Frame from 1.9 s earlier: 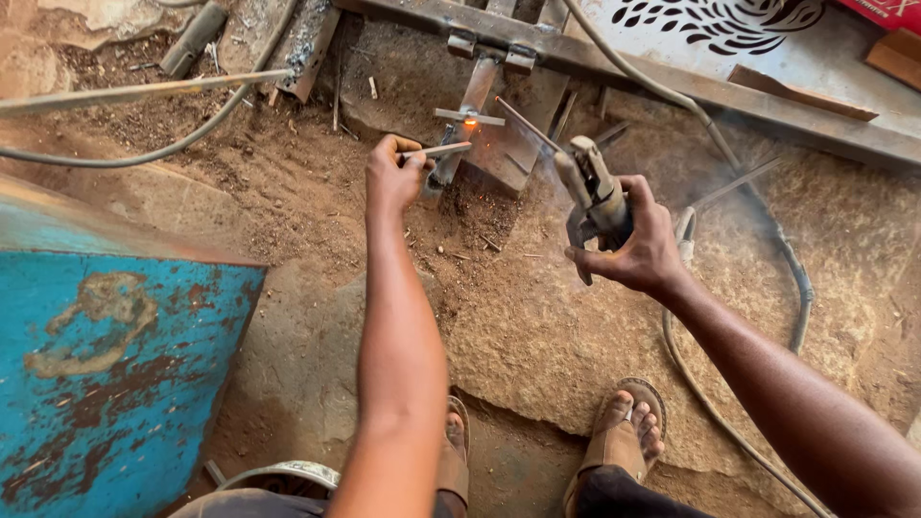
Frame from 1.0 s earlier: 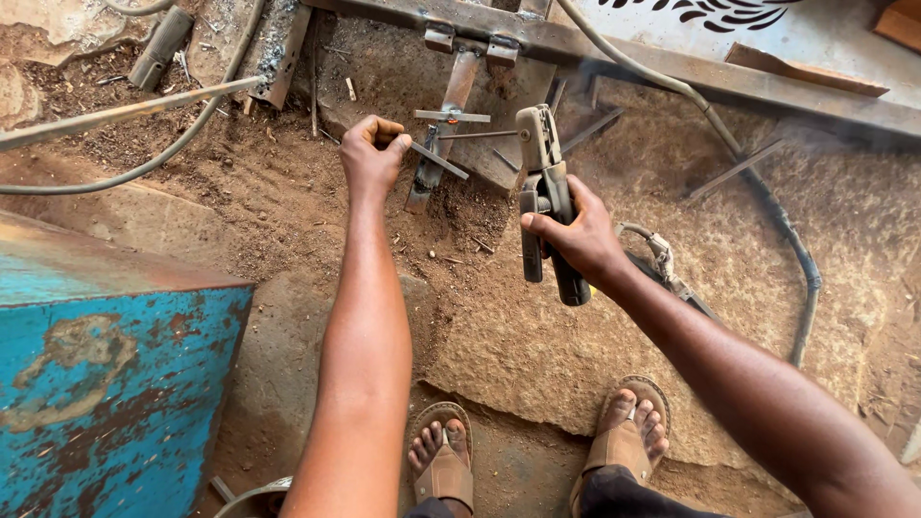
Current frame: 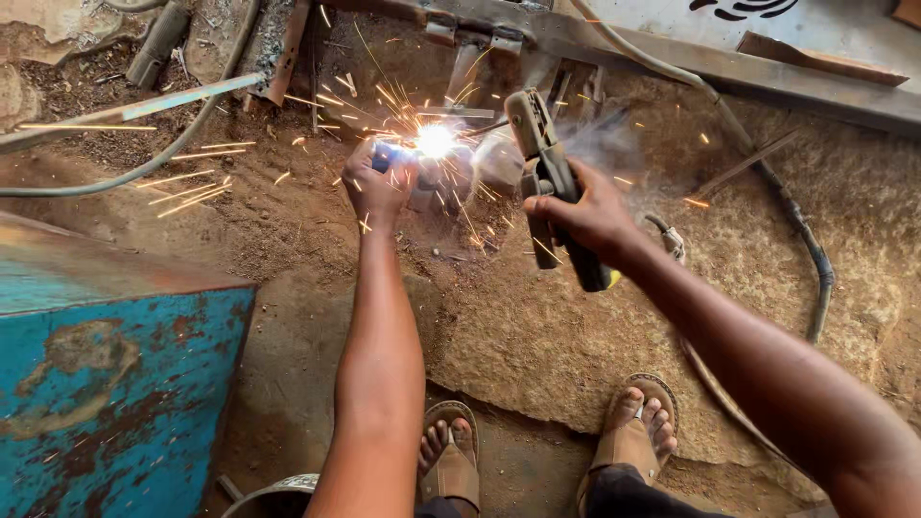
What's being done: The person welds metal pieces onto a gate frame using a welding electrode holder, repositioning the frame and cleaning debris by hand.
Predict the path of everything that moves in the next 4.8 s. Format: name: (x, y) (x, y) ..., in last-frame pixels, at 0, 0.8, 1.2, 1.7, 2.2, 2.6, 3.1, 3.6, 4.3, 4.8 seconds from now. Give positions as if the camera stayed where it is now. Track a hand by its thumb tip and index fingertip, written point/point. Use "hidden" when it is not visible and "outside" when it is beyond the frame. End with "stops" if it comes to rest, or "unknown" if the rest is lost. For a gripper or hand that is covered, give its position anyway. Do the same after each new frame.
welding electrode holder: (554, 184) (560, 154) (560, 156) (560, 156) (563, 154) (566, 145) (567, 134) stops
left hand: (404, 151)/(392, 157) (405, 153)/(395, 149) (324, 138)/(338, 134) (298, 144)/(296, 126) (305, 152)/(296, 127) (303, 153)/(294, 128) (300, 151)/(295, 133) (298, 152)/(293, 135) (288, 149)/(284, 132) (289, 149)/(287, 135)
right hand: (526, 207)/(540, 170) (532, 154)/(540, 154) (529, 155)/(541, 153) (530, 152)/(540, 153) (526, 150)/(534, 157) (529, 134)/(538, 144) (528, 125)/(548, 136) (528, 115)/(538, 136) (527, 116)/(537, 141) (525, 117)/(530, 137)

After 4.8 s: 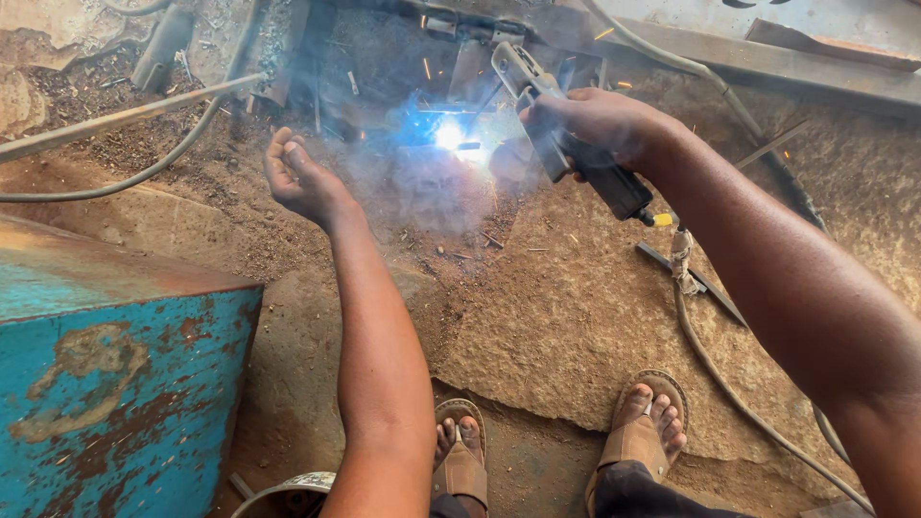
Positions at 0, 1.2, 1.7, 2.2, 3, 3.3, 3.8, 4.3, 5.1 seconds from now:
welding electrode holder: (570, 132) (568, 154) (553, 170) (542, 206) (516, 252) (506, 235) stops
left hand: (292, 148)/(289, 133) (288, 147)/(288, 132) (290, 151)/(290, 138) (282, 185)/(279, 171) (534, 255)/(540, 234) (539, 233)/(547, 214) (540, 224)/(554, 212) (538, 232)/(550, 216) (544, 227)/(551, 220)
right hand: (529, 114)/(534, 134) (526, 117)/(521, 133) (519, 147)/(523, 166) (533, 185)/(529, 192) (534, 270)/(521, 237) (523, 255)/(522, 226) (529, 250)/(520, 211) (530, 248)/(523, 211) (525, 247)/(526, 221)

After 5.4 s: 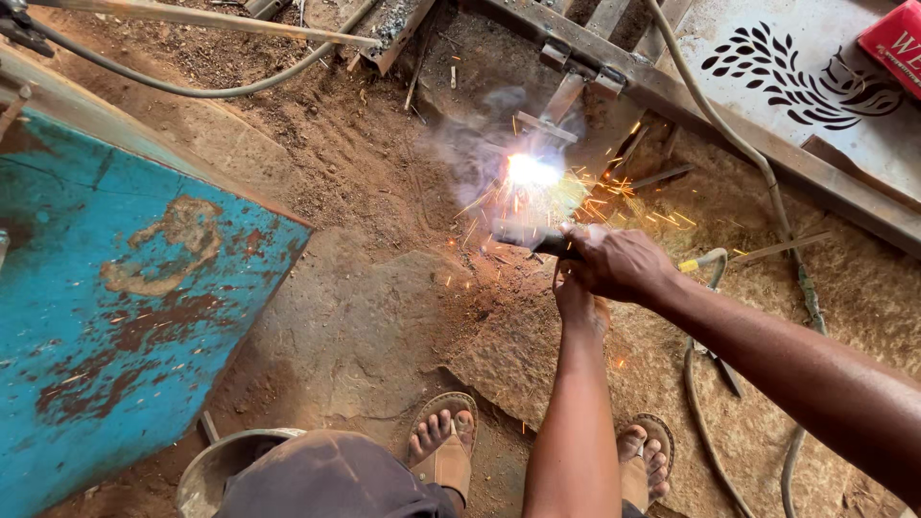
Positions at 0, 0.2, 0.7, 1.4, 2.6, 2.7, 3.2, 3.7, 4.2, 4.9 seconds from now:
left hand: (576, 254)/(575, 254) (577, 253)/(572, 250) (576, 251)/(574, 247) (575, 251)/(581, 251) (574, 250)/(575, 245) (573, 251)/(573, 244) (573, 253)/(578, 248) (578, 250)/(573, 245) (575, 243)/(578, 235) (575, 249)/(580, 238)
right hand: (571, 258)/(576, 233) (575, 255)/(573, 228) (573, 260)/(576, 226) (578, 254)/(587, 242) (570, 259)/(577, 225) (566, 258)/(572, 224) (571, 253)/(584, 238) (568, 262)/(598, 259) (575, 251)/(576, 221) (574, 250)/(583, 228)

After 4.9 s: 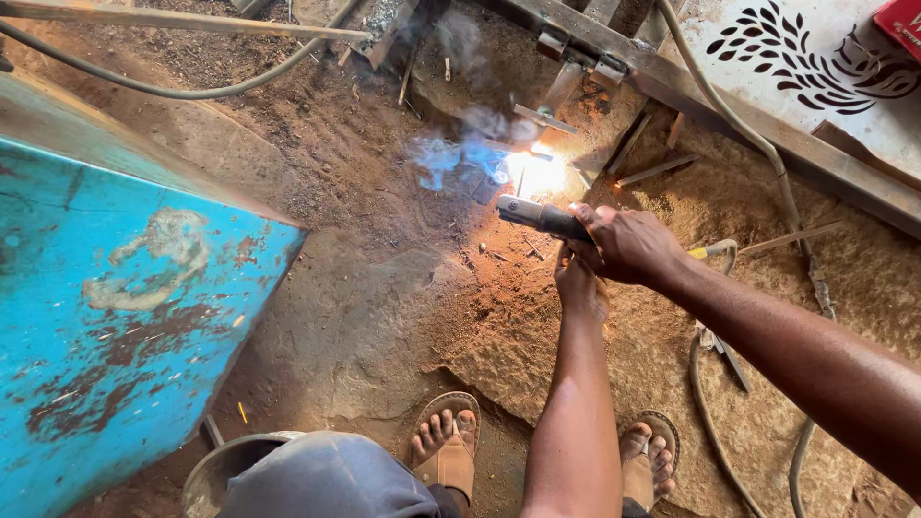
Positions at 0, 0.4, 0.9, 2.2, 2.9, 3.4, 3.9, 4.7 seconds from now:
welding electrode holder: (561, 224) (559, 235) (767, 163) (796, 117) (905, 83) outside (919, 75) (754, 87)
short square metal rod: (521, 150) (521, 150) (521, 150) (521, 150) (549, 42) (585, 13) outside outside
short square metal rod: (656, 170) (656, 170) (656, 170) (479, 213) (498, 116) hidden hidden outside
hinged flat metal latch bar: (543, 122) (543, 122) (543, 122) (543, 122) (544, 61) (575, 9) outside outside
left hand: (578, 240)/(583, 229) (575, 249)/(578, 230) (627, 271)/(630, 268) (478, 231)/(485, 221) (503, 144)/(518, 151) outside unknown
right hand: (576, 242)/(586, 218) (582, 259)/(581, 226) (788, 200)/(800, 171) (799, 152)/(822, 128) (914, 83)/(920, 65) outside outside (741, 127)/(764, 82)

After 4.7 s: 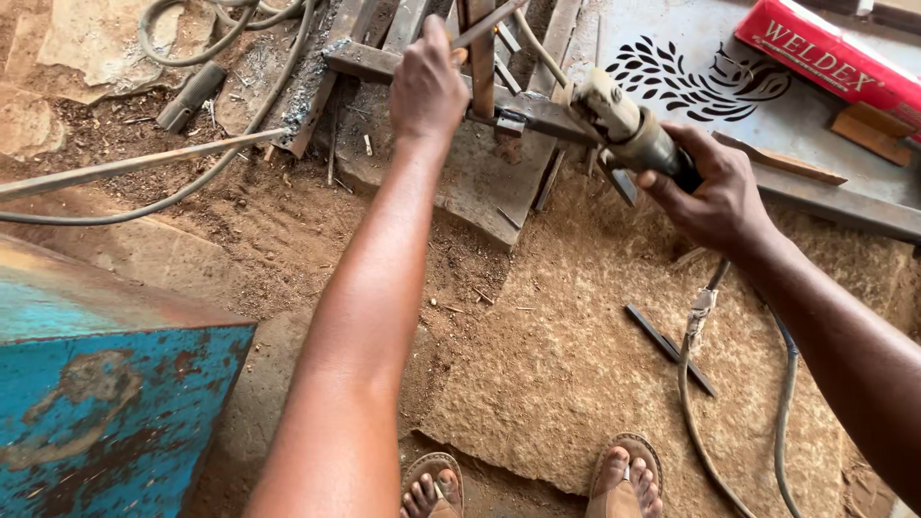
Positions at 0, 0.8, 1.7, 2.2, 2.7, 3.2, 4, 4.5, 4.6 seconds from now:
welding electrode holder: (640, 141) (576, 93) (560, 86) (572, 88) (566, 82) (577, 90) (577, 88) (574, 88) (582, 91)
left hand: (441, 39)/(435, 40) (458, 36)/(443, 48) (471, 40)/(453, 51) (466, 38)/(447, 53) (458, 44)/(445, 60) (451, 46)/(444, 61) stops
right hand: (636, 179)/(650, 134) (542, 161)/(585, 90) (525, 148)/(564, 87) (536, 132)/(573, 82) (539, 138)/(583, 76) (546, 118)/(564, 98) (547, 117)/(563, 100) (546, 145)/(575, 88) (554, 124)/(567, 106)

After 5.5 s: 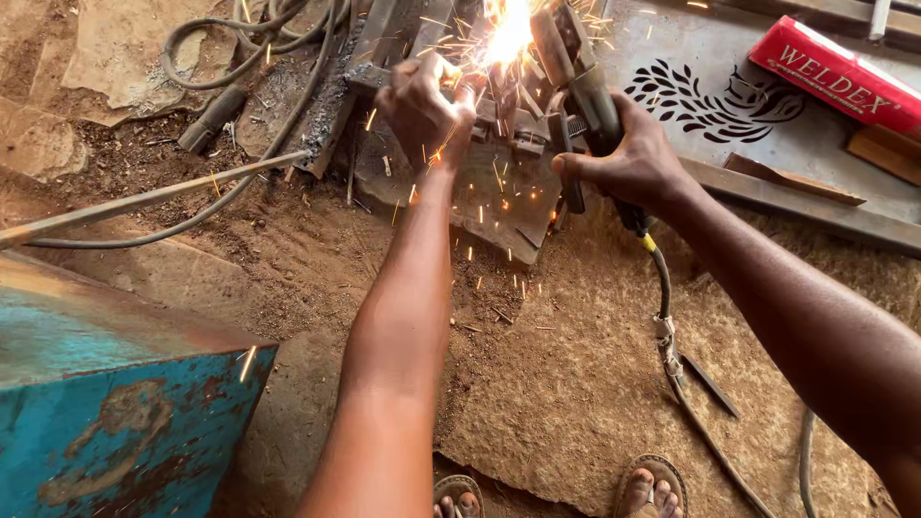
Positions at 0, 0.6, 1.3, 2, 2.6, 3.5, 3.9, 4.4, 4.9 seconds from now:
left hand: (459, 87)/(432, 65) (457, 86)/(447, 76) (473, 84)/(456, 87) (470, 90)/(454, 91) (453, 92)/(450, 83) (432, 78)/(445, 85) (428, 72)/(450, 85) (408, 62)/(444, 84) (413, 73)/(437, 83)
right hand: (561, 171)/(593, 102) (550, 173)/(587, 105) (557, 173)/(582, 107) (552, 167)/(569, 101) (551, 170)/(577, 109) (552, 161)/(582, 98) (550, 161)/(582, 93) (548, 161)/(574, 92) (544, 160)/(572, 85)

